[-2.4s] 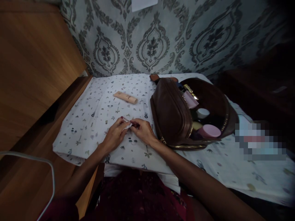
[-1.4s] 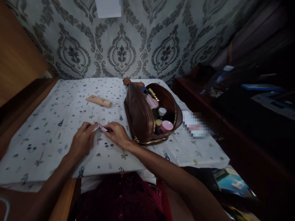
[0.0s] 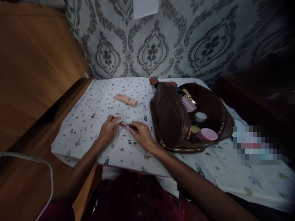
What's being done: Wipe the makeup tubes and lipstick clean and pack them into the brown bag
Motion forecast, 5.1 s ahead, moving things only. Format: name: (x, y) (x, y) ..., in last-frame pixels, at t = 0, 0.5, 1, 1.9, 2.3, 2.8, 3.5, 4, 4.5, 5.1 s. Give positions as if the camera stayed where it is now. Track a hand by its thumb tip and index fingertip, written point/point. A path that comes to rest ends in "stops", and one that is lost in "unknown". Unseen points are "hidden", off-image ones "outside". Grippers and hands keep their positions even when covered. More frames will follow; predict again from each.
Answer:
crumpled white wipe: (118, 122) (123, 125) (120, 123) (123, 124) (124, 125) (122, 124) (122, 123) (128, 129) (120, 123) (120, 123)
left hand: (118, 122)/(122, 118) (122, 126)/(126, 122) (119, 124)/(123, 120) (122, 127)/(126, 122) (122, 127)/(128, 123) (120, 125)/(125, 120) (121, 126)/(125, 120) (125, 132)/(132, 127) (119, 125)/(123, 120) (118, 125)/(123, 120)

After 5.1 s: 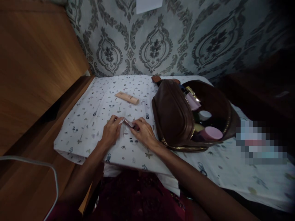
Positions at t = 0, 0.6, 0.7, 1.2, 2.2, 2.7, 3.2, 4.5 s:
crumpled white wipe: (121, 121) (124, 122) (125, 122) (128, 126) (121, 121) (129, 125) (121, 122) (116, 130)
left hand: (120, 123)/(125, 118) (123, 124)/(127, 120) (124, 125)/(129, 121) (126, 128)/(131, 123) (120, 123)/(124, 118) (126, 128)/(132, 123) (121, 123)/(125, 118) (121, 126)/(124, 125)

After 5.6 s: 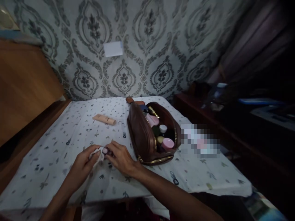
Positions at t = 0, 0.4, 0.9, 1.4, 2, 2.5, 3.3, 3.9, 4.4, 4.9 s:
small dark red lipstick: (106, 151) (123, 151) (167, 111) (165, 116) (163, 121) stops
crumpled white wipe: (98, 154) (97, 147) stops
left hand: (101, 151)/(104, 149) (102, 145)/(101, 144) (102, 143)/(100, 142) (101, 143)/(99, 141) (102, 142)/(99, 142) (101, 144)/(100, 143) stops
right hand: (106, 154)/(104, 152) (121, 155)/(123, 147) (166, 104)/(169, 97) (160, 113)/(160, 112) unknown

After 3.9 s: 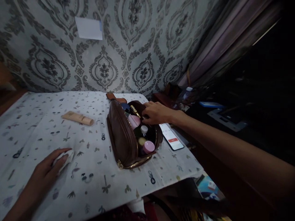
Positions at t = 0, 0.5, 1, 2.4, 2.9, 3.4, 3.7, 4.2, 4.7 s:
crumpled white wipe: (65, 159) (66, 159) (66, 158) hidden hidden (70, 157) (62, 154) (80, 162) (64, 159)
beige makeup tube: (78, 118) (78, 118) (78, 118) hidden (64, 155) (62, 157) (66, 156) stops
right hand: (143, 120)/(142, 117) (145, 123)/(142, 117) (143, 116)/(138, 102) (107, 194)/(100, 182) (78, 174)/(86, 158) (76, 169)/(81, 158) (78, 166)/(80, 157) (82, 164)/(79, 157) (81, 166)/(80, 158)

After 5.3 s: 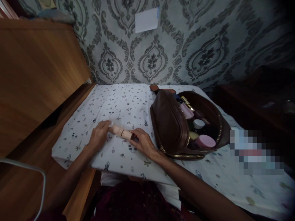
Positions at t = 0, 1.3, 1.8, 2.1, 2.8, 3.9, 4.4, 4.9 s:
crumpled white wipe: (110, 126) (102, 123) hidden hidden hidden hidden hidden hidden
beige makeup tube: (119, 131) (119, 130) (118, 132) (118, 133) (117, 137) (115, 138) stops
left hand: (106, 128)/(112, 123) (102, 123)/(104, 120) (122, 136)/(129, 131) (102, 127)/(107, 122) (110, 139)/(117, 130) (116, 147)/(126, 135) (95, 141)/(102, 131) (119, 150)/(127, 139)
right hand: (129, 140)/(128, 135) (131, 138)/(129, 132) (130, 141)/(129, 137) (129, 141)/(128, 136) (128, 143)/(129, 140) (128, 145)/(127, 141) stops

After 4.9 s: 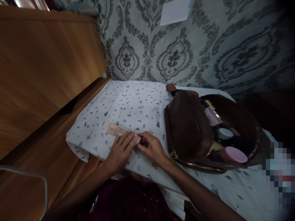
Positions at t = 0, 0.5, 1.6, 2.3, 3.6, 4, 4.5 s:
crumpled white wipe: hidden hidden hidden (112, 132) hidden hidden (101, 135)
beige makeup tube: (124, 133) (125, 137) (123, 139) (125, 138) (120, 139) (121, 140) (122, 141)
left hand: (127, 146)/(137, 136) (121, 134)/(119, 130) (111, 128)/(108, 132) (112, 119)/(110, 127) (138, 135)/(136, 137) (110, 130)/(108, 124) (105, 136)/(105, 129)
right hand: (138, 143)/(136, 138) (136, 146)/(134, 141) (134, 147)/(135, 142) (135, 144)/(134, 140) (135, 147)/(135, 145) (132, 146)/(133, 143) (134, 145)/(132, 139)

